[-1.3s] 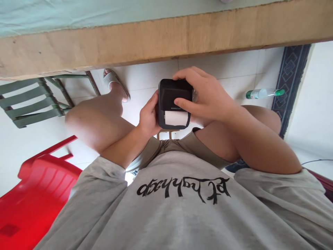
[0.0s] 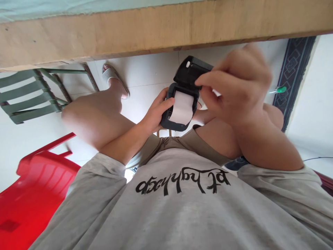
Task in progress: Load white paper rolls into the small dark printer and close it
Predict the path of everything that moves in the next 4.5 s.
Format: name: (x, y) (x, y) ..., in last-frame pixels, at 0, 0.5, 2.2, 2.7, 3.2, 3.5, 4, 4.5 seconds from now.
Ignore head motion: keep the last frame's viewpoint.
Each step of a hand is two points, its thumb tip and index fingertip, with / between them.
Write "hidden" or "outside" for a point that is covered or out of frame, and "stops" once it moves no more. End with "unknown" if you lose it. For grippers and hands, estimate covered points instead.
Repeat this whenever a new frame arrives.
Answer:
small dark portable printer: (181, 103) (178, 99) (176, 102) (176, 102) (173, 103) (171, 101) (173, 100) (173, 99)
white paper roll with narrow core: (183, 106) (179, 107) outside stops
white paper roll with wide black core: hidden hidden hidden hidden (245, 61) (184, 106) (183, 101) (181, 95)
left hand: (173, 93)/(176, 91) (168, 91)/(172, 90) (167, 89)/(171, 93) (166, 90)/(169, 94) (162, 92)/(167, 94) (161, 90)/(165, 94) (161, 86)/(167, 95) unknown
right hand: (206, 80)/(194, 86) (187, 97)/(184, 102) unknown

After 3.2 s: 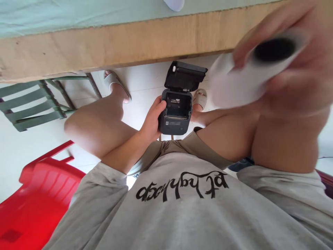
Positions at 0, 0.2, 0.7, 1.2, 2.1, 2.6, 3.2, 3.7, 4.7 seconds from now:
white paper roll with wide black core: (255, 69) (190, 111) (188, 106) (186, 100) (176, 101) (179, 110) (178, 122) (173, 123) (173, 122)
right hand: (256, 63)/(237, 65) (189, 100)/(171, 97) (178, 99)/(174, 109) (177, 98)/(171, 95) (179, 100)/(179, 103) (206, 77)/(213, 87) (188, 94)/(180, 79) (174, 114)/(169, 85) (178, 117)/(166, 85)

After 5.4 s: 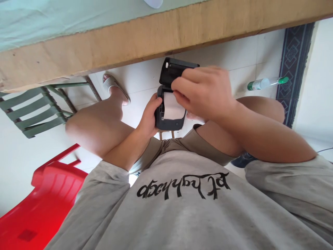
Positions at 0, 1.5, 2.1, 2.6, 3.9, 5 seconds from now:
small dark portable printer: (172, 103) (170, 102) (170, 103) (170, 103) (165, 99) (167, 104)
white paper roll with narrow core: (153, 3) (153, 3) (163, 19) (170, 29) (166, 106) (168, 119)
left hand: (161, 95)/(164, 99) (159, 93)/(164, 98) (158, 92)/(164, 98) (158, 92)/(164, 97) (158, 99)/(159, 96) (161, 103)/(161, 94)

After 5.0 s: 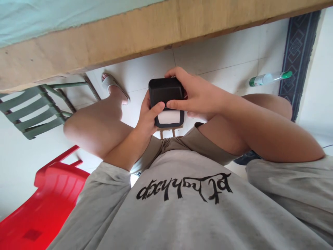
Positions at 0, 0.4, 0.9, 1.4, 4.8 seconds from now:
small dark portable printer: (167, 102) (161, 99) (165, 97) (169, 99) (169, 99)
white paper roll with narrow core: (169, 117) (163, 113) (168, 110) (170, 103) hidden
left hand: (161, 101)/(161, 91) (147, 89)/(154, 87) (145, 85)/(157, 86) (160, 87)/(162, 93) (157, 93)/(162, 93)
right hand: (165, 103)/(164, 80) (162, 99)/(157, 75) (168, 102)/(154, 73) (172, 92)/(165, 75) unknown

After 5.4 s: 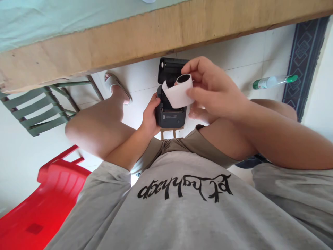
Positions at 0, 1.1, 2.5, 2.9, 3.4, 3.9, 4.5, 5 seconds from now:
small dark portable printer: (172, 103) (169, 99) (174, 100) (179, 107) (171, 107) (171, 104) (174, 105) (176, 106)
white paper roll with wide black core: (180, 92) (177, 108) (175, 106) (180, 119) (172, 121) (172, 116) (174, 116) (179, 108)
left hand: (159, 95)/(164, 95) (156, 94)/(161, 98) (174, 109)/(167, 93) (181, 117)/(170, 89) (167, 103)/(166, 95) (153, 88)/(166, 95) (159, 90)/(167, 97) (171, 98)/(170, 102)
right hand: (181, 94)/(182, 79) (172, 119)/(162, 108) (188, 84)/(193, 84) (195, 78)/(188, 78) (173, 111)/(167, 86) (175, 103)/(167, 81) (180, 108)/(169, 85) (187, 94)/(186, 94)

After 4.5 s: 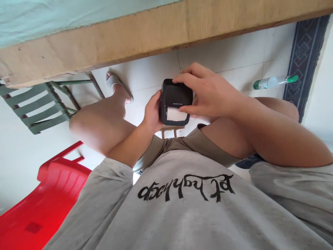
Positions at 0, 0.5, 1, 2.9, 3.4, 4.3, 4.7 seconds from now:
small dark portable printer: (176, 102) (178, 104) (178, 102) (170, 99) (168, 101) (172, 97) (177, 100)
white paper roll with narrow core: hidden hidden hidden outside (180, 97) (171, 103) (177, 108)
white paper roll with wide black core: (176, 114) (181, 106) (179, 107) hidden hidden hidden hidden
left hand: (162, 88)/(169, 94) (173, 95)/(172, 99) (173, 94)/(172, 98) (162, 92)/(165, 95) (159, 94)/(163, 98) (171, 103)/(166, 99) (175, 113)/(170, 95)
right hand: (182, 106)/(171, 82) (189, 91)/(188, 92) (184, 104)/(179, 94) (138, 11)/(129, 12) (175, 103)/(162, 88) (170, 117)/(172, 116) (198, 81)/(195, 78)

